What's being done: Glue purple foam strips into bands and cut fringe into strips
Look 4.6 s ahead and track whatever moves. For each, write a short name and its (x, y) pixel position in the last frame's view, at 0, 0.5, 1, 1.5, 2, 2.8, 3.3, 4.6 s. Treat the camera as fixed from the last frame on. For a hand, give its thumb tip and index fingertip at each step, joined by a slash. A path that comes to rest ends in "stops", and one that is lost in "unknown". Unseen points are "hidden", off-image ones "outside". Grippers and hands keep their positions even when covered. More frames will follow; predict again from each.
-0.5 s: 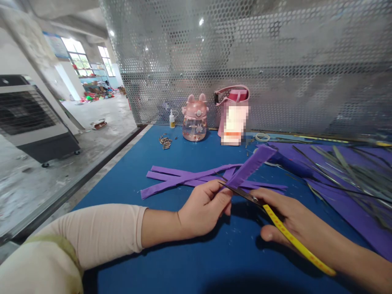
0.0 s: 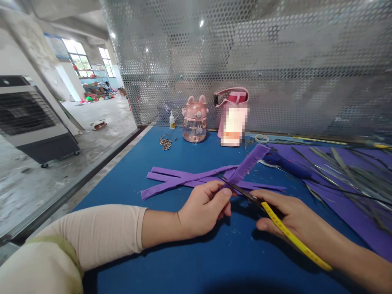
left hand: (234, 186)/(232, 197) (235, 187)/(231, 201) (234, 185)/(232, 198) (238, 190)/(232, 205) (235, 185)/(233, 199) (239, 191)/(238, 204) (238, 190)/(236, 207) (238, 192)/(237, 202)

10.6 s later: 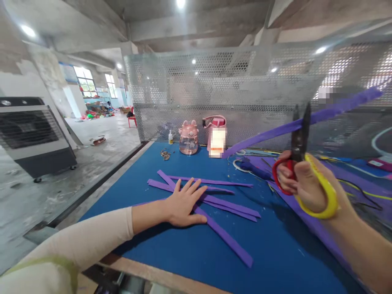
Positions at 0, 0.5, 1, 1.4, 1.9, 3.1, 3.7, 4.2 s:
yellow and red handled scissors: (301, 159) (256, 184) (234, 183) (231, 195) (231, 199) stops
fringed purple foam strip: (294, 127) (229, 163) (216, 163) (213, 171) (219, 175) (220, 175) (216, 175) (222, 176)
left hand: (212, 218)/(208, 184) (188, 152)/(197, 154) (213, 168)/(215, 181) (208, 180)/(210, 192) (209, 185)/(214, 196) stops
right hand: (292, 163)/(277, 162) (270, 199)/(243, 190) (229, 192)/(225, 190) (230, 217)/(219, 190) (228, 223)/(219, 192) (229, 230)/(217, 194) (224, 221)/(217, 194) (225, 223)/(216, 196)

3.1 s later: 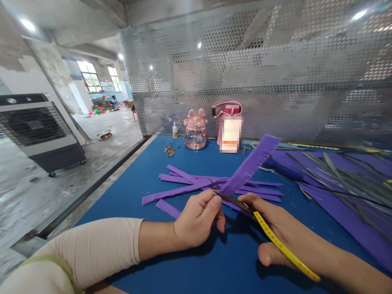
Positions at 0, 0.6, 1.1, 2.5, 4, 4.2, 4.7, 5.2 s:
yellow and red handled scissors: (254, 214) (251, 212) (253, 215) (250, 210) (270, 181) (278, 193) (264, 201) (272, 221)
fringed purple foam strip: (238, 180) (232, 179) (241, 182) (232, 174) (247, 196) (250, 216) (238, 205) (219, 182)
left hand: (221, 194)/(226, 206) (224, 196)/(227, 210) (223, 196)/(228, 209) (221, 193)/(227, 203) (244, 223)/(242, 226) (247, 264)/(249, 277) (237, 224)/(234, 236) (214, 192)/(219, 197)
right hand: (255, 262)/(232, 202) (247, 247)/(232, 203) (249, 251)/(231, 205) (243, 236)/(232, 206) (240, 188)/(251, 176) (242, 197)/(252, 181) (233, 204)/(242, 194) (273, 254)/(253, 215)

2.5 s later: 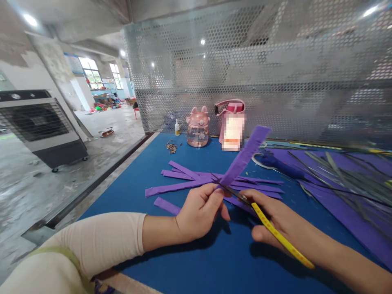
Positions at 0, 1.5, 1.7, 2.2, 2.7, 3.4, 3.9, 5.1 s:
yellow and red handled scissors: (252, 205) (272, 177) (280, 188) (266, 196) (273, 215) (271, 228) (285, 220) (248, 203)
fringed purple foam strip: (235, 170) (250, 192) (252, 209) (240, 200) (222, 178) (186, 171) (201, 167) (231, 172)
left hand: (224, 188)/(230, 198) (245, 217)/(244, 220) (248, 254)/(250, 267) (239, 218)/(236, 229) (217, 187)/(222, 193) (164, 141)/(172, 144) (200, 167)/(205, 174) (224, 187)/(218, 194)
right hand: (245, 229)/(234, 201) (243, 183)/(254, 172) (244, 192)/(255, 177) (236, 198)/(245, 190) (273, 246)/(254, 210) (275, 256)/(269, 231) (328, 252)/(269, 218) (229, 214)/(228, 196)

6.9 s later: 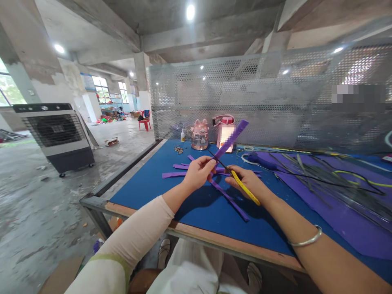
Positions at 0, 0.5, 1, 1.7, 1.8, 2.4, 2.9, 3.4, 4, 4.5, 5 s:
yellow and red handled scissors: (232, 173) (229, 173) (229, 173) (230, 172) (230, 172) (230, 172) (229, 173) (230, 172) (247, 162) (236, 167) (235, 164)
fringed purple foam strip: (223, 150) (218, 148) (222, 149) (222, 149) (223, 147) (223, 148) (223, 146) (224, 146) (242, 139) (225, 149) (220, 151)
left hand: (217, 160)/(216, 165) (215, 157)/(215, 164) (218, 159)/(214, 167) (217, 159)/(215, 167) (217, 158)/(215, 166) (217, 159)/(215, 166) (215, 157)/(214, 165) (212, 157)/(211, 157) (211, 171)/(216, 169) (217, 156)/(214, 155) (232, 158)/(224, 172)
right hand: (222, 178)/(223, 174) (226, 181)/(219, 174) (226, 183)/(218, 175) (227, 178)/(223, 177) (230, 180)/(221, 175) (226, 178)/(223, 177) (230, 182)/(220, 175) (227, 177)/(225, 177) (249, 161)/(234, 167) (230, 169)/(229, 173) (231, 167)/(225, 171)

